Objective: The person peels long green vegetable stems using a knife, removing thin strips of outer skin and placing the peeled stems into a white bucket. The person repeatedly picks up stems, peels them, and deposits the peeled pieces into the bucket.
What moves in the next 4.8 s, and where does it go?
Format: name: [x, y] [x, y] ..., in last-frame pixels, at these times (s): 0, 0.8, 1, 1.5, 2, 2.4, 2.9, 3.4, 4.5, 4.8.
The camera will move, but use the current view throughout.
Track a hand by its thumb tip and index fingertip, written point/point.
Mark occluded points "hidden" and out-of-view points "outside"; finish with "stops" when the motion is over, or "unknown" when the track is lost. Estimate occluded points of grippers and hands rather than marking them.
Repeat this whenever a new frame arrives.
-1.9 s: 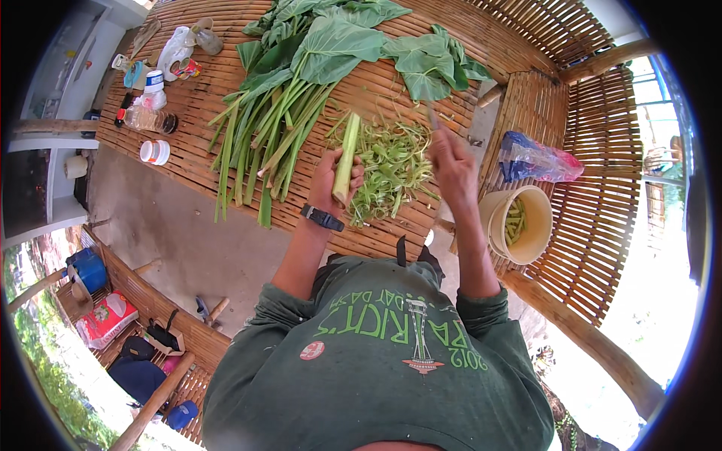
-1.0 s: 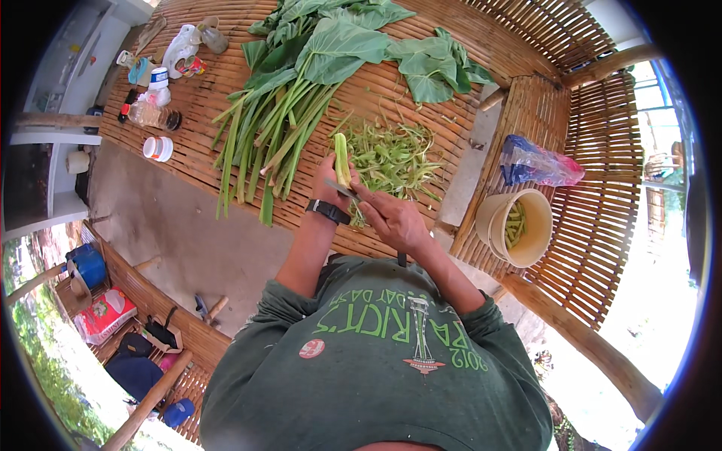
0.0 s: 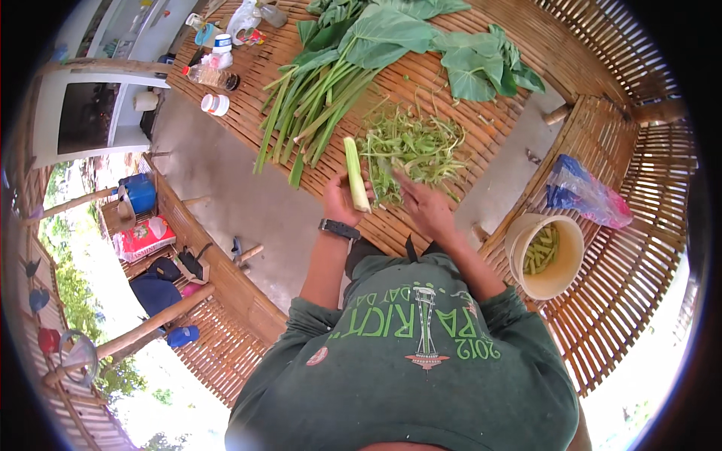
kitchen knife: [394, 175] [358, 191] [375, 173] [414, 148] [389, 166] [357, 198] [393, 154] [428, 175] [419, 204] [481, 235]
thick pale green stem: [355, 174] [357, 158] [365, 164] [357, 179] [355, 174] [350, 171] [343, 176] [335, 175] [370, 177] [462, 191]
left hand: [346, 171]/[361, 167] [345, 154]/[363, 164] [354, 157]/[369, 165] [349, 174]/[366, 181] [368, 180]/[358, 163] [354, 177]/[345, 161] [355, 179]/[341, 164] [318, 176]/[324, 159] [372, 192]/[369, 168] [451, 204]/[453, 189]
right hand: [403, 193]/[396, 170] [373, 207]/[369, 181] [386, 189]/[381, 170] [423, 165]/[421, 146] [401, 185]/[402, 155] [374, 217]/[367, 175] [402, 170]/[404, 193] [429, 174]/[428, 162] [415, 218]/[424, 198] [479, 243]/[483, 228]

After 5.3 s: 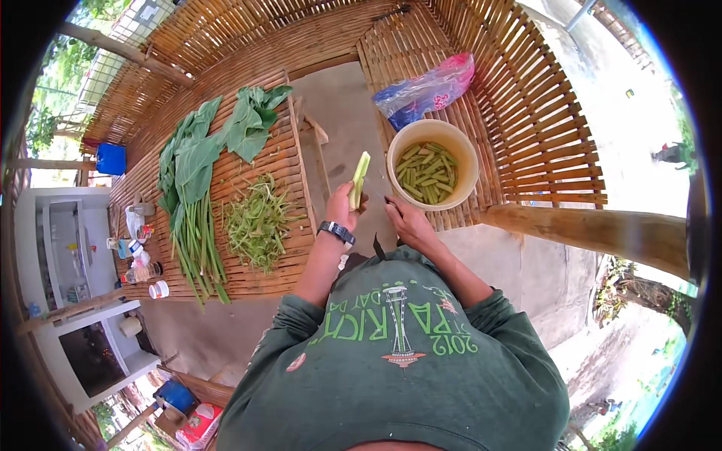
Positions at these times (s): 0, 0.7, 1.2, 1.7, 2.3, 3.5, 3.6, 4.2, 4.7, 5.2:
kitchen knife: [387, 201] [268, 254] [242, 267] [239, 270] [235, 257] [280, 226] [283, 225] [341, 198] [418, 174] [409, 186]
thick pale green stem: [359, 180] [262, 235] [239, 256] [238, 252] [238, 256] [195, 259] [193, 258] [324, 185] [414, 175] [406, 168]
left hand: [346, 183]/[355, 182] [255, 241]/[263, 238] [238, 270]/[242, 261] [236, 264]/[240, 257] [235, 268]/[238, 259] [208, 276]/[196, 273] [205, 274]/[196, 269] [316, 203]/[320, 200] [398, 181]/[398, 175] [402, 178]/[397, 171]
right hand: [389, 208]/[388, 197] [285, 259]/[284, 249] [252, 269]/[250, 259] [249, 269]/[243, 261] [248, 258]/[240, 246] [290, 233]/[290, 217] [294, 232]/[292, 218] [353, 211]/[348, 195] [418, 186]/[416, 184] [418, 201]/[417, 188]

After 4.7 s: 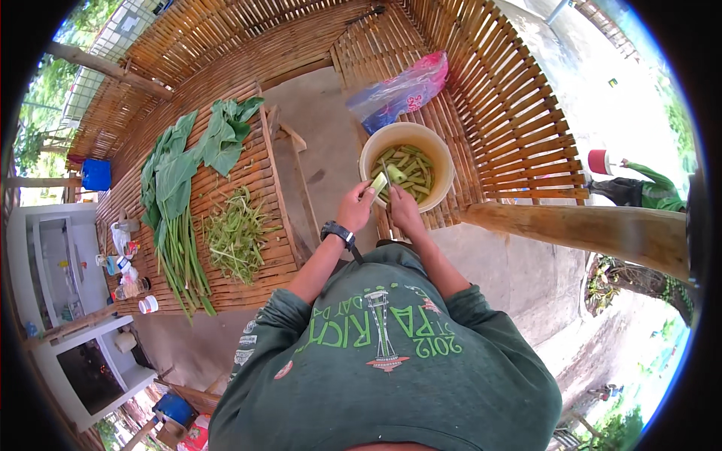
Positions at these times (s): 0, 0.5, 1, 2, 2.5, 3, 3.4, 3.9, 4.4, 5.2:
kitchen knife: [388, 179] [379, 192] [397, 185] [397, 242] [376, 238] [344, 234] [334, 238] [236, 224] [254, 238] [225, 229]
long thin green stem: hidden hidden hidden hidden hidden hidden hidden [193, 246] [243, 272] [229, 273]
large green taro leaf: [174, 180] [174, 180] [174, 180] [174, 180] [174, 180] [174, 180] [174, 180] [167, 200] [232, 198] [225, 202]
left hand: [367, 189]/[368, 182] [372, 185]/[367, 177] [385, 172]/[381, 163] [312, 246]/[309, 237] [287, 258]/[284, 252] [199, 265]/[195, 264] [188, 257]/[184, 254] [201, 269]/[194, 265] [240, 238]/[233, 235] [220, 228]/[221, 226]
right hand: [389, 192]/[387, 189] [389, 207]/[388, 194] [398, 198]/[394, 207] [395, 246]/[399, 241] [377, 242]/[381, 238] [346, 242]/[350, 236] [335, 247]/[339, 238] [238, 235]/[243, 224] [254, 243]/[261, 235] [228, 234]/[236, 226]

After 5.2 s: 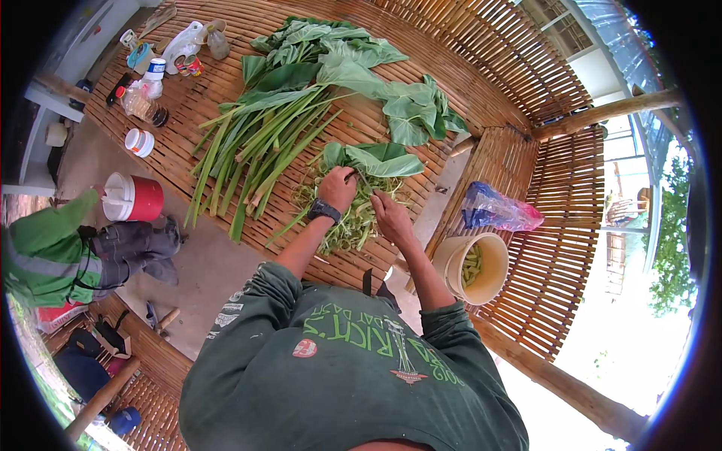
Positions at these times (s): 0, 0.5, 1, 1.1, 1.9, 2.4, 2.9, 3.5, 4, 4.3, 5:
kitchen knife: [368, 186] [378, 170] [390, 127] [406, 103] [335, 224] [332, 230] [410, 183] [412, 178] [322, 238] [321, 237] [523, 160]
long thin green stem: [305, 214] [294, 211] [307, 188] [307, 185] [329, 170] [326, 176] [325, 196] [281, 187] [316, 171] [312, 172] [293, 200]
large green taro leaf: [377, 160] [366, 156] [366, 127] [381, 101] [416, 111] stops
left hand: [355, 176]/[352, 172] [337, 184]/[334, 169] [284, 224]/[280, 215] [286, 222]/[282, 213] [330, 166]/[338, 168] [324, 170]/[334, 178] [318, 195]/[324, 200] [272, 191]/[281, 198] [311, 165]/[322, 165] [310, 170]/[321, 170] [284, 201]/[289, 206]
right hand: [374, 197]/[376, 194] [372, 180]/[382, 172] [387, 138]/[395, 135] [403, 116]/[409, 115] [346, 242]/[351, 215] [343, 249]/[341, 223] [415, 199]/[403, 204] [414, 187]/[408, 181] [336, 256]/[336, 223] [334, 256]/[333, 225] [516, 169]/[499, 175]

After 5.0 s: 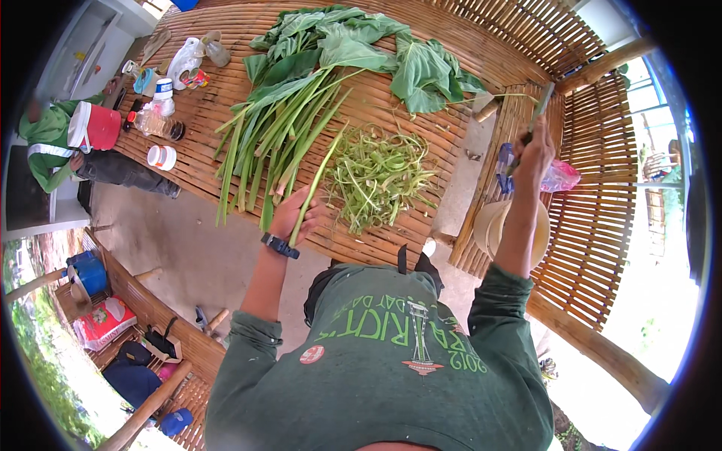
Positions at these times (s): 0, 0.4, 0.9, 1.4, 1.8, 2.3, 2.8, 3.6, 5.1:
kitchen knife: [541, 107] [422, 151] [334, 211] [350, 189] [533, 89] [427, 146] [331, 213] [503, 91] [335, 220]
long thin green stem: [316, 184] [311, 163] [329, 152] [336, 146] [339, 179] [301, 168] [334, 154] [348, 171] [337, 172]
left hand: [306, 185]/[312, 190] [301, 162]/[310, 167] [319, 147]/[333, 147] [325, 152]/[341, 151] [318, 185]/[332, 192] [291, 171]/[304, 170] [325, 150]/[339, 149] [329, 183]/[339, 189] [326, 162]/[344, 161]
right hand: [536, 118]/[520, 128] [417, 157]/[413, 141] [351, 229]/[347, 194] [367, 204]/[358, 188] [527, 106]/[513, 111] [425, 153]/[419, 145] [349, 232]/[345, 195] [499, 113]/[485, 125] [351, 239]/[347, 203]

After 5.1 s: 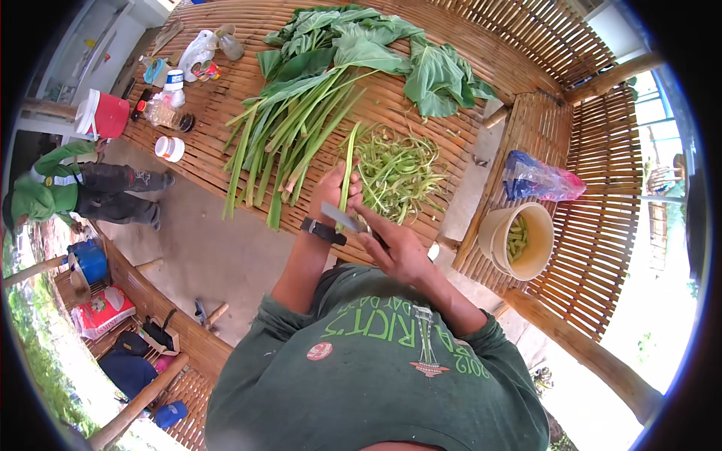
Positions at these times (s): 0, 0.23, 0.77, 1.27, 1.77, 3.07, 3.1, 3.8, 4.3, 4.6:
kitchen knife: [346, 220] [381, 189] [406, 170] [444, 176] [458, 177] [469, 173] [463, 165] [400, 213] [422, 194] [375, 166]
long thin green stem: [347, 171] [350, 174] [395, 183] [407, 195] [414, 193] [407, 185] [402, 182] [324, 157] [271, 137] [356, 160]
left hand: [339, 161]/[356, 160] [342, 173]/[356, 171] [359, 203]/[362, 191] [365, 208]/[370, 198] [367, 203]/[376, 192] [365, 194]/[368, 185] [364, 195]/[367, 186] [316, 163]/[325, 158] [261, 159]/[259, 153] [332, 181]/[331, 171]
right hand: [362, 239]/[359, 203] [385, 210]/[389, 184] [429, 176]/[424, 166] [447, 192]/[452, 186] [454, 196]/[459, 190] [454, 182]/[460, 162] [449, 179]/[454, 162] [397, 226]/[400, 224] [423, 202]/[426, 198] [390, 173]/[384, 158]

